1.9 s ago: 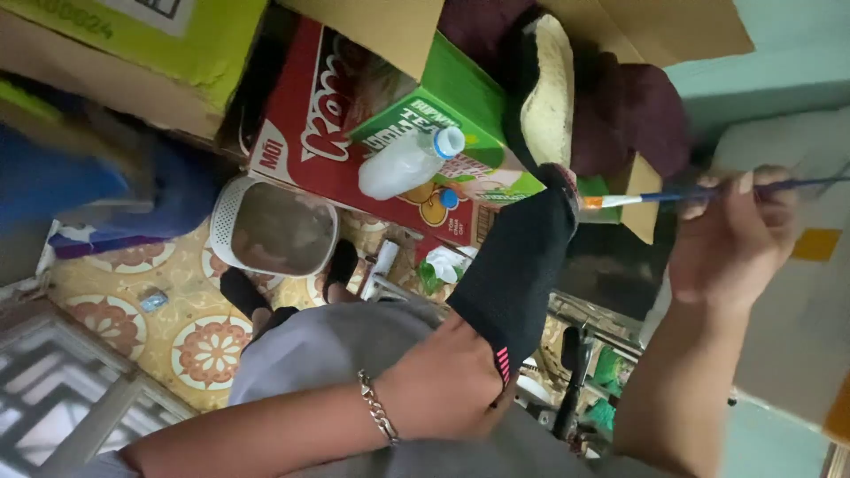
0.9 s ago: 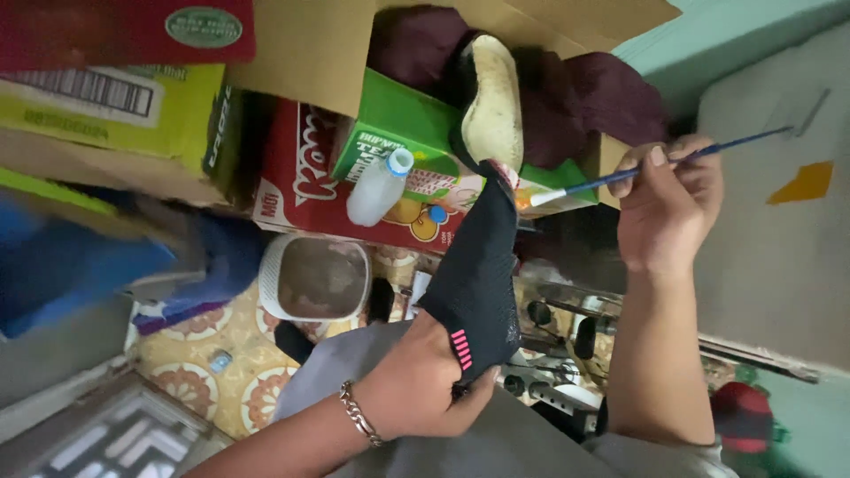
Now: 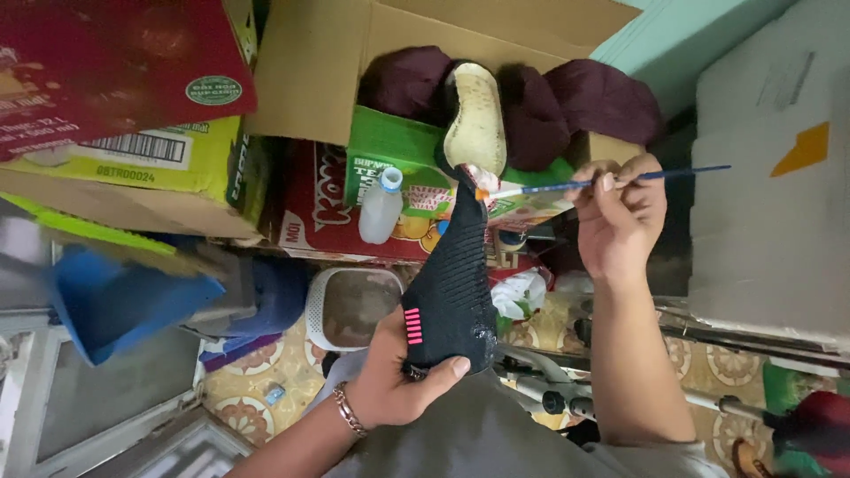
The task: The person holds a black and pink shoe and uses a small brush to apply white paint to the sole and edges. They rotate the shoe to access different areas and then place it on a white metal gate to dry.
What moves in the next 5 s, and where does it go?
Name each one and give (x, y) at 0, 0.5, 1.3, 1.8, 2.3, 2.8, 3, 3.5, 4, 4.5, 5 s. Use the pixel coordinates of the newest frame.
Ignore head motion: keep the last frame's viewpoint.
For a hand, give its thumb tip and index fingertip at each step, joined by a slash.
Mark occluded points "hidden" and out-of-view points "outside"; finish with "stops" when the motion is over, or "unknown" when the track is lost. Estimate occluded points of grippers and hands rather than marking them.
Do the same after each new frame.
black and pink shoe: (454, 279) (454, 281) (450, 282) (445, 279) (433, 265) (448, 266) (453, 263) (437, 269) (440, 260) (441, 249) (437, 243)
blue paintbrush: (604, 182) (635, 196) (632, 208) (628, 219) (620, 233) (582, 215) (496, 173) (401, 121) (391, 129) (461, 94) (565, 242)
left hand: (466, 357)/(472, 326) (467, 359)/(469, 346) (460, 359)/(459, 347) (456, 354)/(444, 354) (396, 345)/(378, 299) (372, 314)/(385, 337) (414, 323)/(430, 292) (394, 317)/(405, 281) (400, 314)/(405, 285) (391, 311)/(398, 277) (378, 295)/(390, 271)
right hand: (600, 179)/(616, 186) (631, 193)/(650, 197) (622, 204)/(640, 211) (623, 215)/(640, 222) (623, 232)/(633, 237) (619, 227)/(632, 221) (480, 169)/(505, 158) (385, 139)/(386, 131) (375, 143)/(383, 143) (439, 89)/(457, 96) (596, 224)/(599, 236)

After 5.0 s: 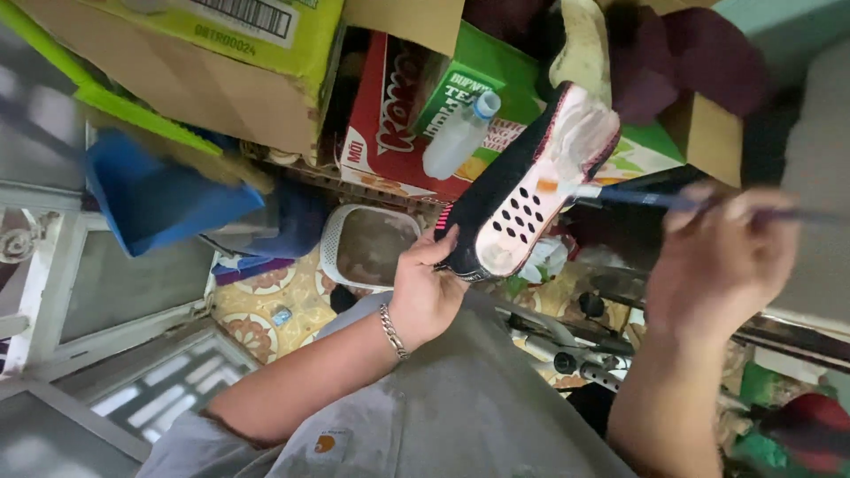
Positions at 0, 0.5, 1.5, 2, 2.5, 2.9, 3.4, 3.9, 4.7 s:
blue paintbrush: (691, 204) (651, 299) (637, 294) (668, 301) (654, 305) (658, 296) (647, 314) (648, 283) (681, 172)
left hand: (457, 231)/(468, 209) (454, 237)/(466, 208) (450, 238)/(457, 208) (449, 225)/(462, 206) (449, 235)/(453, 209) (450, 231)/(460, 204) (450, 234)/(457, 208) (447, 237)/(451, 212) (447, 240)/(448, 204)
right hand: (734, 190)/(742, 202) (661, 291)/(676, 305) (639, 284)/(663, 297) (688, 295)/(714, 311) (656, 287)/(687, 306) (658, 279)/(685, 300) (652, 302)/(685, 321) (648, 273)/(678, 295) (692, 162)/(730, 179)

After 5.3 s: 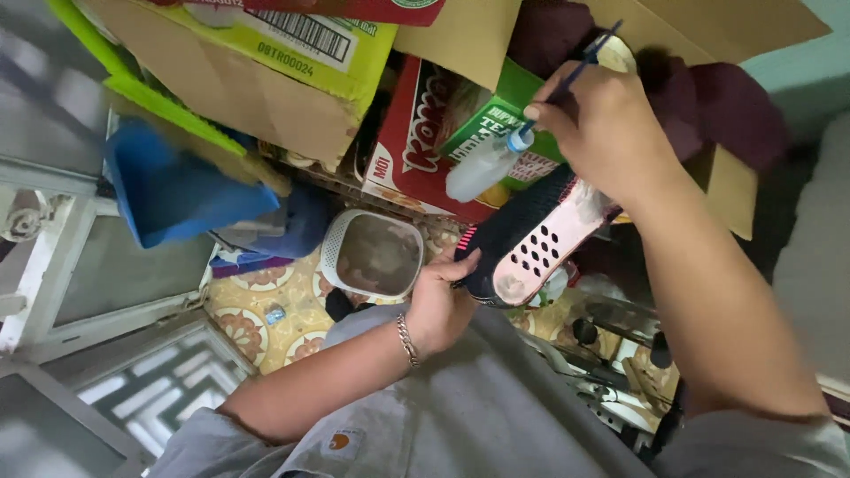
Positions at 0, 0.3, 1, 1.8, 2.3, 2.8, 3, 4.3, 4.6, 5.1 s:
black and pink shoe: (545, 234) (545, 233) (550, 219) (554, 215) (555, 215) (554, 215) (553, 215) (547, 233) (545, 233) (548, 224)
blue paintbrush: (558, 93) (551, 107) (700, 80) (671, 292) (661, 313) (663, 300) (617, 333) (590, 95) (553, 107) (675, 78)
left hand: (478, 265)/(479, 233) (481, 257)/(487, 233) (474, 264)/(476, 232) (472, 247)/(483, 232) (474, 250)/(488, 234) (475, 253)/(487, 233) (475, 251)/(486, 235) (486, 263)/(494, 239) (485, 269)/(498, 235) (477, 270)/(476, 235)
right hand: (534, 106)/(539, 110) (531, 123)/(537, 129) (680, 60)/(678, 82) (678, 288)/(696, 298) (659, 316)/(693, 328) (659, 303)/(661, 307) (613, 341)/(620, 343) (566, 103)/(580, 95) (536, 114)/(541, 115) (648, 69)/(665, 75)

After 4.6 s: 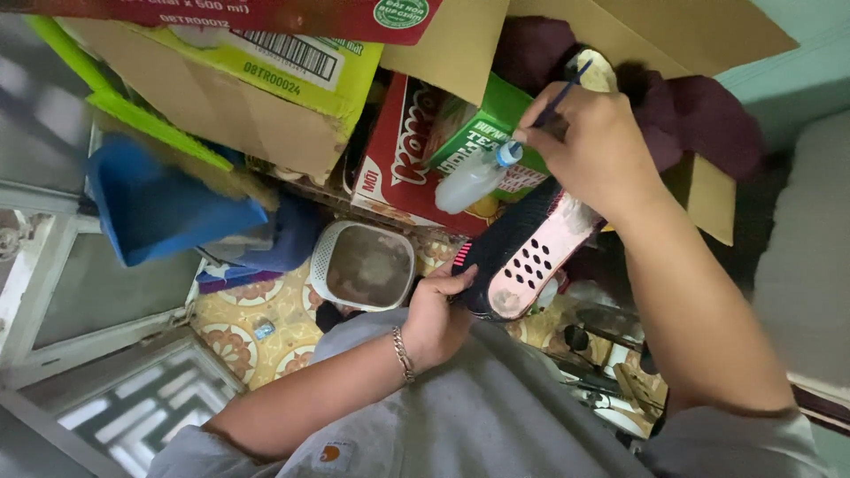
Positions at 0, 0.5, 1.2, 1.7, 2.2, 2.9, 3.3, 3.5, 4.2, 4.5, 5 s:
blue paintbrush: (538, 122) (652, 95) (706, 292) (685, 331) (696, 328) (689, 334) (683, 345) (687, 319) (691, 356) (721, 201) (571, 114)
left hand: (476, 281)/(487, 247) (468, 282)/(466, 247) (464, 274)/(472, 246) (463, 274)/(475, 246) (461, 274)/(473, 247) (463, 264)/(474, 248) (463, 270)/(471, 246) (463, 270)/(471, 246) (470, 273)/(479, 248) (466, 281)/(472, 247) (473, 285)/(474, 255)
right hand: (522, 130)/(526, 131) (627, 87)/(644, 93) (715, 281)/(747, 302) (682, 328)/(718, 350) (689, 320)/(720, 346) (682, 333)/(698, 352) (677, 332)/(721, 361) (686, 303)/(735, 329) (684, 337)/(724, 361) (713, 184)/(748, 207) (549, 126)/(559, 122)

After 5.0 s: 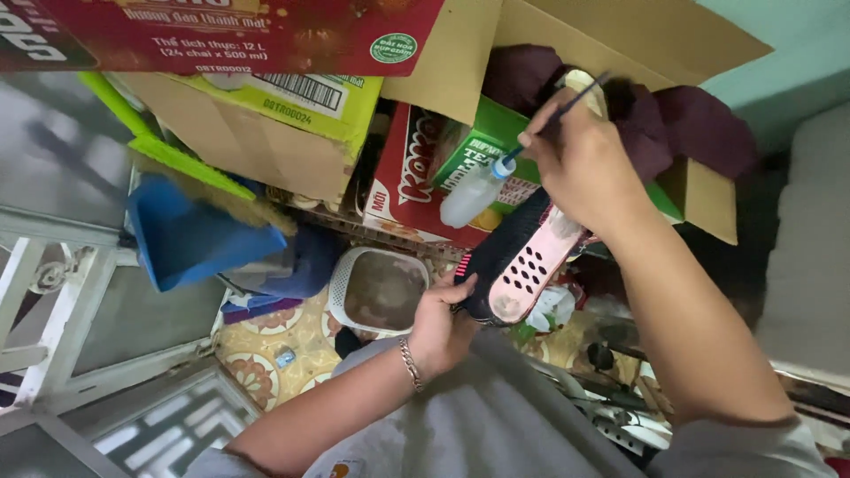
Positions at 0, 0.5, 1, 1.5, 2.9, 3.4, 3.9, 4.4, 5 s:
black and pink shoe: (531, 252) (530, 249) (538, 237) (537, 236) (535, 237) (536, 239) (531, 245) (539, 242) (540, 241)
blue paintbrush: (547, 123) (586, 113) (696, 278) (674, 305) (677, 337) (703, 303) (763, 220) (613, 101) (578, 98)
left hand: (474, 290)/(475, 263) (476, 290)/(484, 259) (470, 280)/(477, 256) (467, 272)/(479, 256) (468, 276)/(472, 254) (474, 284)/(479, 258) (469, 281)/(478, 260) (481, 268)/(493, 255) (477, 266)/(487, 261)
right hand: (529, 135)/(538, 131) (560, 123)/(570, 117) (709, 264)/(734, 281) (660, 295)/(691, 308) (664, 332)/(689, 343) (687, 284)/(698, 304) (791, 224)/(815, 232) (579, 111)/(613, 96) (557, 104)/(565, 102)

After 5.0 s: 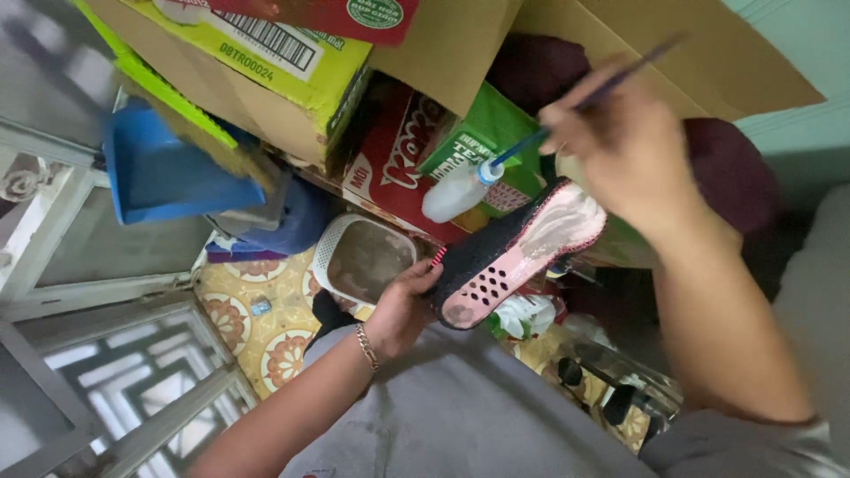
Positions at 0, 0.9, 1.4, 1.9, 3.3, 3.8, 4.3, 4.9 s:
blue paintbrush: (574, 110) (639, 349) (634, 367) (641, 346) (630, 339) (629, 385) (582, 363) (610, 352)
left hand: (439, 268)/(452, 265) (435, 277)/(457, 271) (424, 327)/(435, 277) (424, 296)/(451, 281) (429, 294)/(455, 280) (423, 285)/(447, 275) (429, 288)/(451, 278) (433, 282)/(448, 281)
right hand: (549, 112)/(559, 113) (620, 349)/(652, 364) (608, 344)/(615, 385) (639, 348)/(641, 374) (627, 354)/(627, 375) (631, 377)/(636, 409) (603, 372)/(617, 401) (602, 339)/(589, 377)

